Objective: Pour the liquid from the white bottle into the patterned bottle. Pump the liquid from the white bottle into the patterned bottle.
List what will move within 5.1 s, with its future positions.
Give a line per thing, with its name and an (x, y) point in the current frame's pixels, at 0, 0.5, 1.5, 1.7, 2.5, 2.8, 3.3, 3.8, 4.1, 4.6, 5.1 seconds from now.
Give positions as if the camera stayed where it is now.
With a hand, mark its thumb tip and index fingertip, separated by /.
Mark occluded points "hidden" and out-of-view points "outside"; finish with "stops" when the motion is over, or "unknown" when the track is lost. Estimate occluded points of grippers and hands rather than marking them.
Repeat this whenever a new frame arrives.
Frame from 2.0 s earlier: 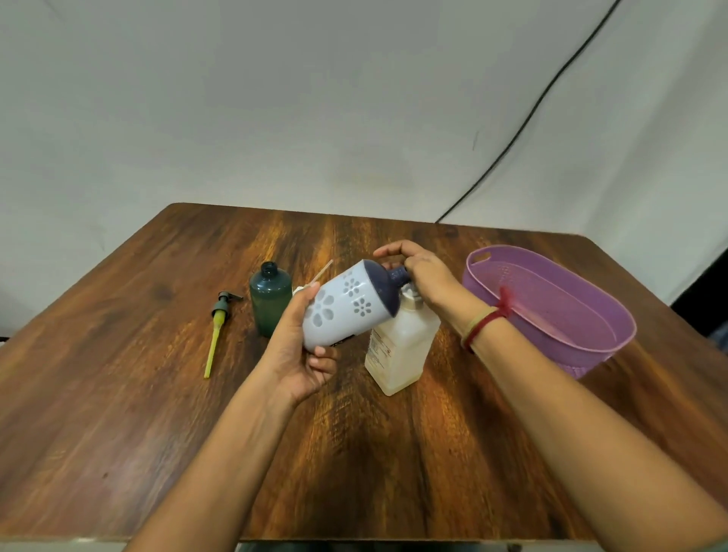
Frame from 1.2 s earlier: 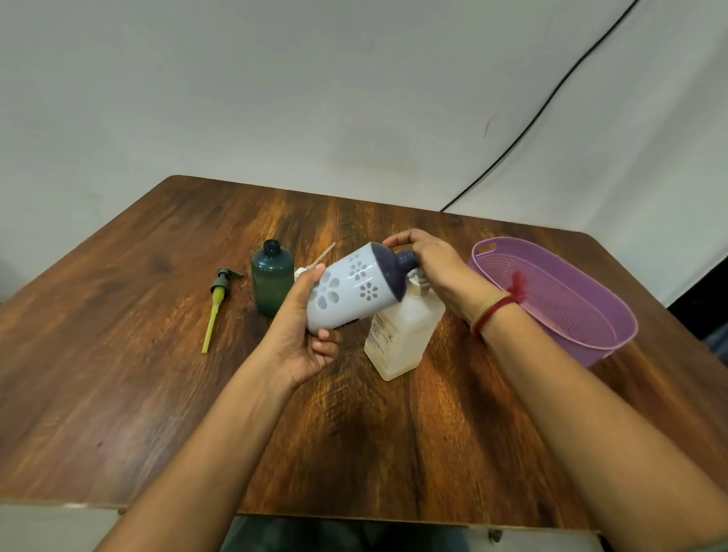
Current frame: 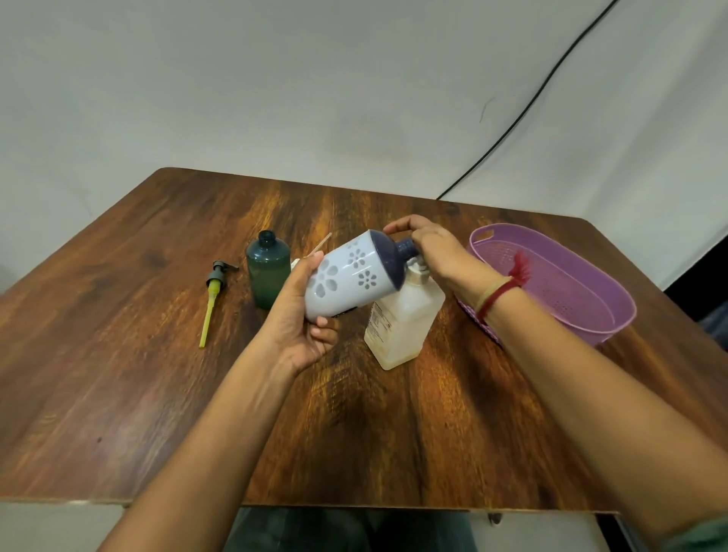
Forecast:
white flower-patterned bottle with navy top: (356, 273) (358, 274) (363, 278) (359, 284) (348, 354) (386, 362) (424, 398) (425, 404) (413, 394) (403, 372) (406, 372)
white translucent pump bottle: (404, 318) (404, 318) (404, 318) (404, 318) (404, 318) (404, 318) (404, 318) (414, 316) (388, 313) (372, 315) (376, 315)
left hand: (328, 257)/(342, 284) (329, 257)/(342, 286) (335, 265)/(351, 291) (332, 272)/(354, 299) (312, 344)/(357, 358) (345, 352)/(390, 371) (390, 315)/(353, 258) (432, 311)/(403, 264) (422, 309)/(371, 261) (359, 234)/(353, 210) (427, 228)/(401, 268)
right hand: (411, 239)/(386, 234) (407, 236)/(380, 233) (412, 226)/(383, 233) (405, 221)/(385, 226) (377, 343)/(401, 308) (345, 391)/(416, 328) (386, 414)/(443, 368) (382, 426)/(444, 373) (374, 418)/(428, 360) (364, 395)/(419, 336) (369, 399)/(419, 339)

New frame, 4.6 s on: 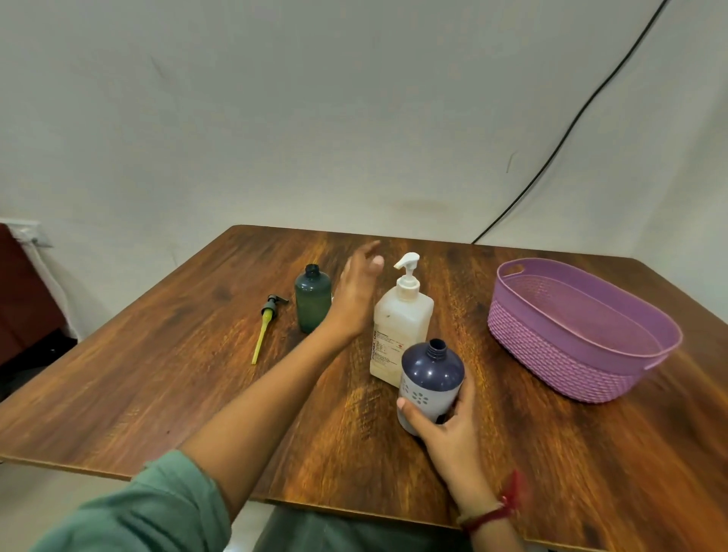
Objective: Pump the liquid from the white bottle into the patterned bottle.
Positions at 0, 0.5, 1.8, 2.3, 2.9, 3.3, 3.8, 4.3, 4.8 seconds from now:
white flower-patterned bottle with navy top: (429, 385) (431, 384) (461, 351) (451, 361) (453, 355) (453, 349) (465, 340) (453, 336) (455, 331)
left hand: (384, 256)/(383, 242) (439, 245)/(423, 285) (416, 242)/(431, 278) (415, 241)/(423, 282) (414, 249)/(415, 280) stops
right hand: (391, 404)/(444, 351) (395, 407)/(444, 354) (453, 359)/(472, 333) (444, 380)/(467, 352) (486, 389)/(455, 354) (489, 358)/(460, 350) (488, 379)/(467, 349) (491, 380)/(461, 351) (510, 387)/(464, 345)

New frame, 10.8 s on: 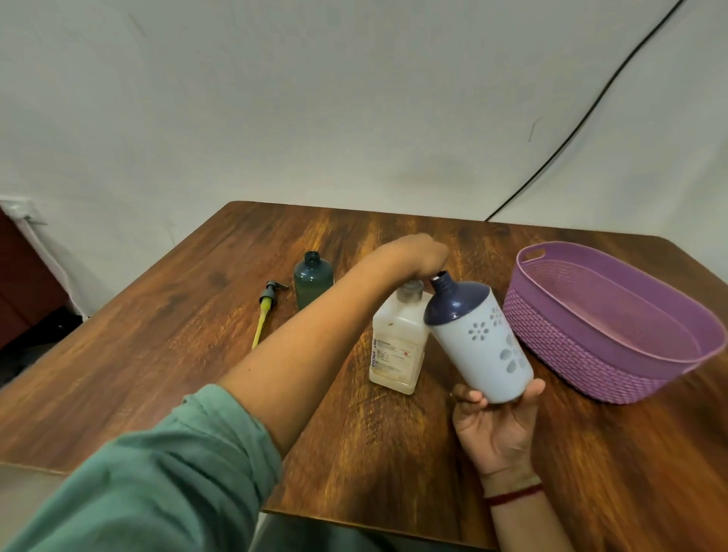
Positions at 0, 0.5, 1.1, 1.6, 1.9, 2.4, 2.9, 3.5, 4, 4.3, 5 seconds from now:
left hand: (433, 257)/(428, 272) (430, 257)/(422, 272) (439, 261)/(429, 278) (436, 256)/(426, 276) (433, 264)/(424, 278) (438, 259)/(433, 276) (453, 219)/(450, 272) (449, 214)/(452, 267) (451, 223)/(451, 272) (452, 209)/(453, 260) (432, 244)/(455, 250)
right hand: (495, 365)/(457, 341) (526, 383)/(478, 344) (546, 420)/(488, 353) (535, 414)/(481, 350) (536, 403)/(484, 351) (541, 408)/(491, 353) (531, 406)/(484, 352) (527, 404)/(479, 350) (531, 402)/(481, 349) stops

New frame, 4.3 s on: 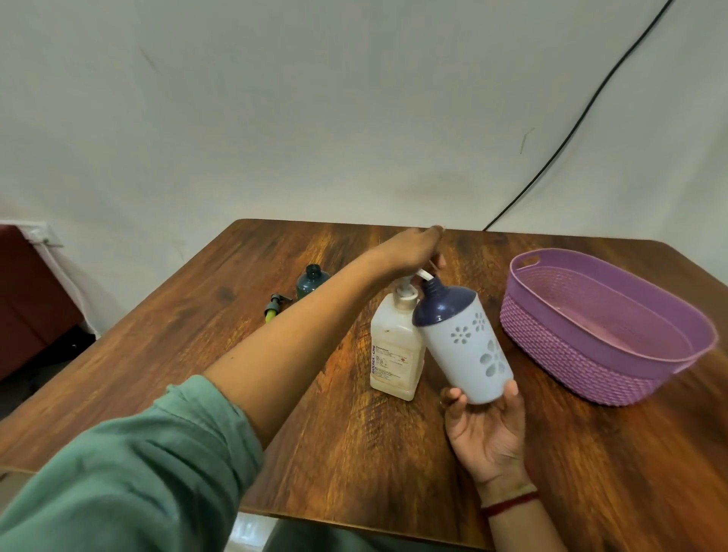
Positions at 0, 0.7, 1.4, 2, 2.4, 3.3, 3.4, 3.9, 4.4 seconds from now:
left hand: (442, 222)/(446, 269) (425, 255)/(447, 261) (432, 243)/(445, 275) (428, 254)/(442, 280) (428, 254)/(442, 280) (429, 258)/(441, 287) (432, 251)/(443, 283) (435, 247)/(443, 282) (432, 256)/(440, 287)
right hand: (516, 400)/(472, 352) (518, 396)/(475, 352) (518, 390)/(476, 350) stops

